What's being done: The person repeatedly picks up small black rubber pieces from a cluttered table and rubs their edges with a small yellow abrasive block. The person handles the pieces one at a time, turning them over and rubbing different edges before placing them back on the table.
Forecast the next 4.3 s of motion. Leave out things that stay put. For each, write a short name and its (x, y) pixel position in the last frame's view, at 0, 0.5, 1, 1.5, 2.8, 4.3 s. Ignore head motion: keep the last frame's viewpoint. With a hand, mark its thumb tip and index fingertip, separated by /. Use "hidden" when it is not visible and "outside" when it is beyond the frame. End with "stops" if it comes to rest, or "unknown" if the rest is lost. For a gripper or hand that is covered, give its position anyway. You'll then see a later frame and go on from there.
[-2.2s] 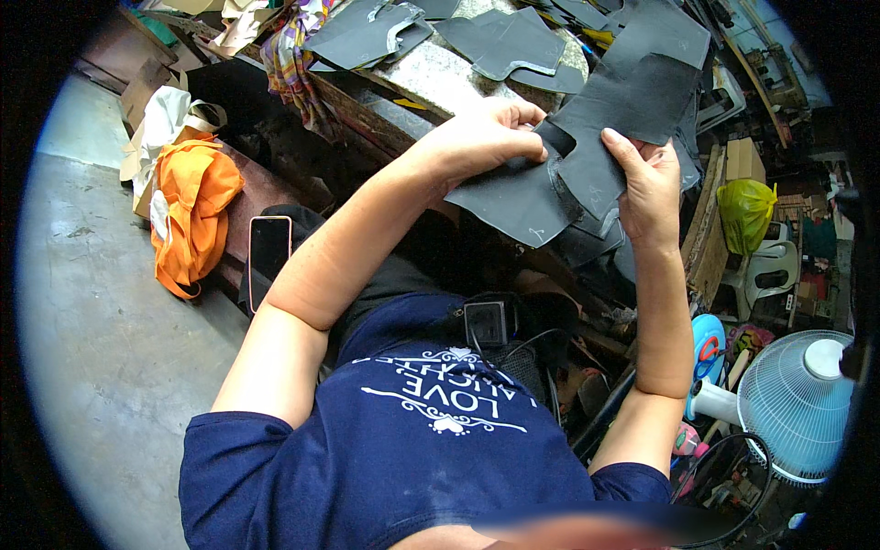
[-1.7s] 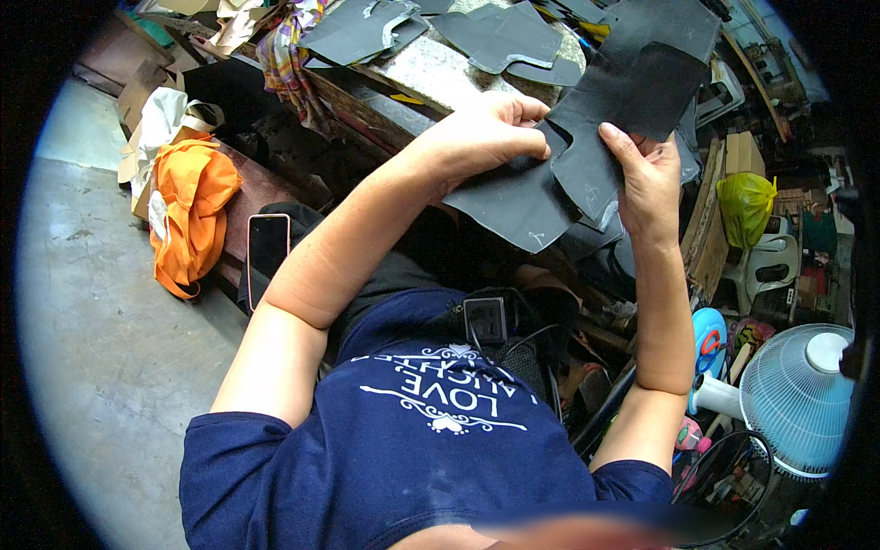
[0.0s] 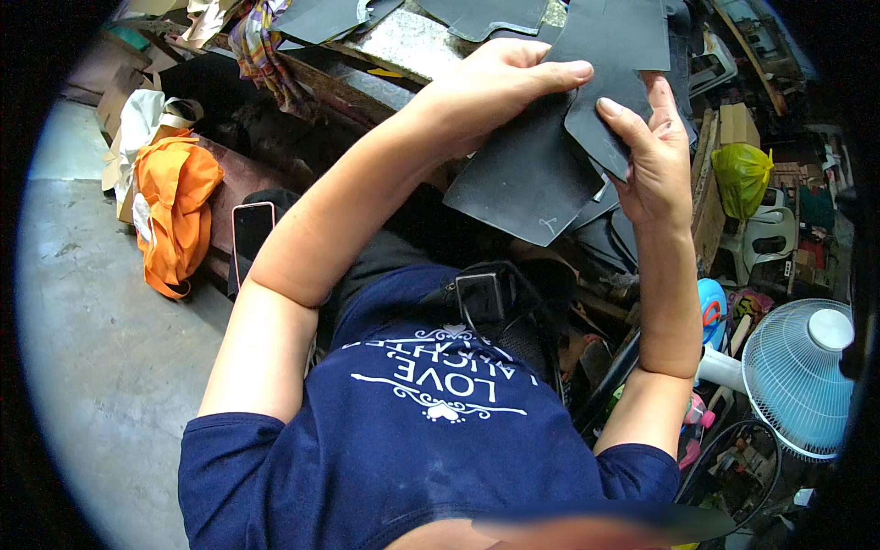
small black rubber piece with chalk mark: (520, 179) (522, 173) (515, 167) (514, 165) (455, 171) outside
long curved black rubber piece: (612, 48) (611, 40) (597, 46) (603, 58) (601, 70) outside
left hand: (586, 85)/(587, 92) (565, 121)/(576, 115) (566, 104)/(562, 104) (570, 106)/(558, 103) (515, 114)/(533, 120) outside
right hand: (602, 96)/(617, 56) (604, 86)/(626, 38) (601, 101)/(617, 47) (590, 118)/(639, 62) (625, 51)/(654, 30) (656, 105)/(654, 66)

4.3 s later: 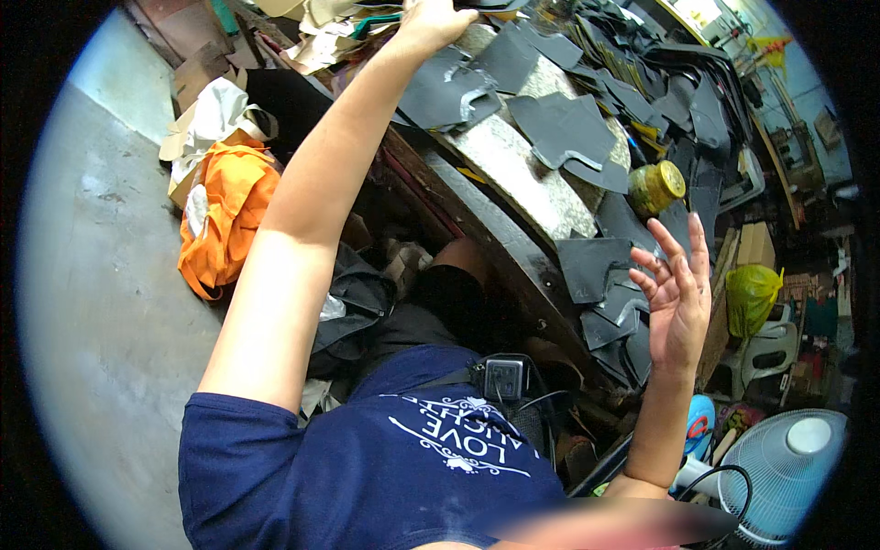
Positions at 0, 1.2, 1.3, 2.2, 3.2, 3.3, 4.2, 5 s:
long pointed black rubber piece: (506, 58) (506, 58) (506, 58) (506, 58) (506, 58) (506, 58) (591, 38) (682, 214)
small L-shaped black rubber piece: (564, 129) (573, 132) (571, 134) (564, 200) stops
small angular black rubber piece: hidden hidden hidden (563, 132) (587, 136) stops
left hand: (472, 16)/outside (562, 197)/(569, 172) (555, 196)/(563, 179) (530, 125)/(537, 106) (500, 129)/(488, 114) (486, 96)/(475, 78) (563, 19)/(571, 11) (682, 177)/(686, 158)
right hand: (683, 254)/(690, 214) (638, 291)/(636, 247) (642, 296)/(641, 252) (624, 306)/(629, 263) (614, 303)/(619, 257) (610, 301)/(616, 255) (619, 307)/(627, 261) (641, 254)/(651, 239)

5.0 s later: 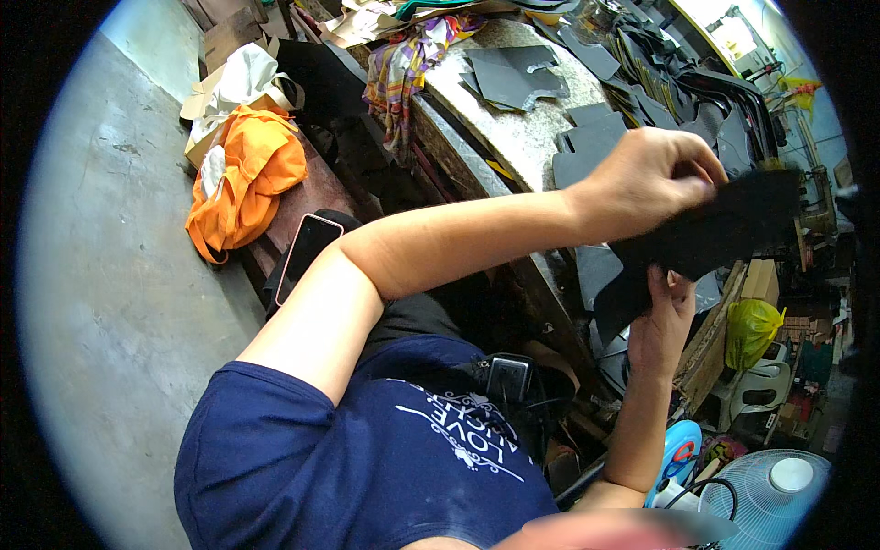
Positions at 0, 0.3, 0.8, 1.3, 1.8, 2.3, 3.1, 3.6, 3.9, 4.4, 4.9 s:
long pointed black rubber piece: (701, 236) (687, 237) (652, 238) (670, 240) (670, 244) (674, 253) (683, 260) (686, 272) (689, 274) stops
small notched black rubber piece: (512, 74) (512, 74) (514, 70) (525, 85) (539, 97) (532, 88) (504, 82) stops
small black rubber piece with yellow underside: hidden hidden hidden hidden hidden hidden hidden hidden (578, 149) (618, 112) (624, 138)
small angular black rubber piece: (598, 132) (598, 132) (598, 132) (598, 132) (598, 132) (598, 132) (598, 132) (598, 132) (598, 132) (614, 146) (631, 169)
left hand: (708, 201)/(713, 182) (544, 102)/(548, 65) (515, 114)/(504, 70) (531, 131)/(527, 93) (538, 113)/(521, 83) (525, 75)/(519, 70) (485, 72)/(476, 48) (517, 80)/(518, 49) (559, 178)/(566, 157) (590, 98)/(590, 90) (609, 183)/(610, 178)
right hand: (656, 271)/(668, 257) (668, 269)/(669, 246) (640, 280)/(641, 252) (645, 290)/(656, 258) (643, 296)/(659, 262) (649, 303)/(663, 273) (657, 312)/(671, 282) (660, 319)/(679, 289) (663, 320)/(678, 292) stops

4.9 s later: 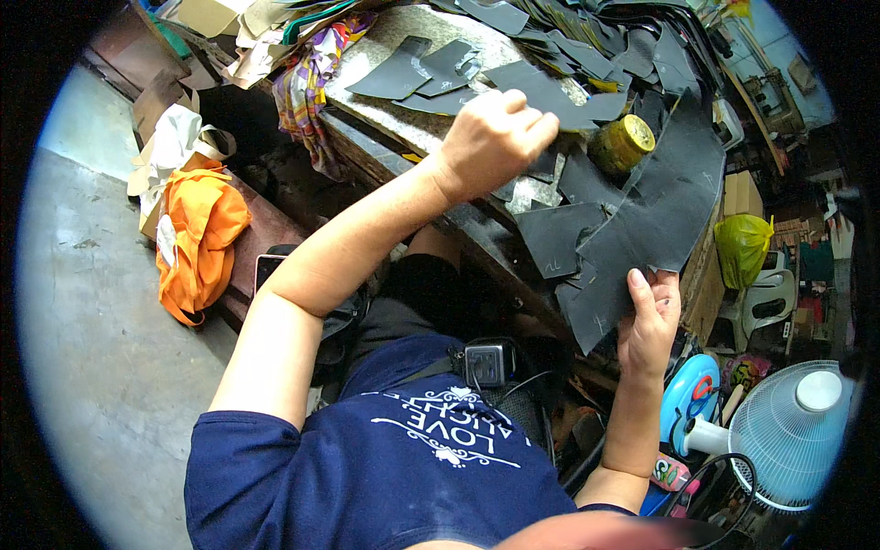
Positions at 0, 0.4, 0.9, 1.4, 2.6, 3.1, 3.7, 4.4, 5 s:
long pointed black rubber piece: (656, 213) (648, 208) (659, 215) (653, 210) (672, 223) (664, 230) (660, 228) (628, 219) (638, 156)
small black rubber piece with yellow underside: (536, 91) (536, 91) (542, 66) (478, 101) (486, 109) stops
small angular black rubber piece: (550, 114) (577, 135) stops
small stepped black rubber piece: (584, 59) (584, 59) (584, 59) (584, 59) (564, 51) (582, 58) stops
small black rubber piece with glued notch: hidden hidden hidden (535, 85) (535, 85) (546, 94) (557, 86) (597, 97) (538, 135)
left hand: (537, 140)/(535, 134) (538, 118)/(526, 96) (514, 68)/(517, 53) (471, 70)/(461, 60) (534, 36)/(532, 30) (528, 79)/(516, 64) (540, 81)/(538, 51) (588, 64)/(596, 39) (488, 53)/(485, 33)
right hand: (632, 274)/(646, 239) (628, 270)/(643, 232) (633, 276)/(648, 238) (629, 272)/(641, 237) (642, 280)/(657, 244) (640, 285)/(656, 250) (636, 282)/(652, 247) (620, 268)/(623, 233) (646, 208)/(644, 170)

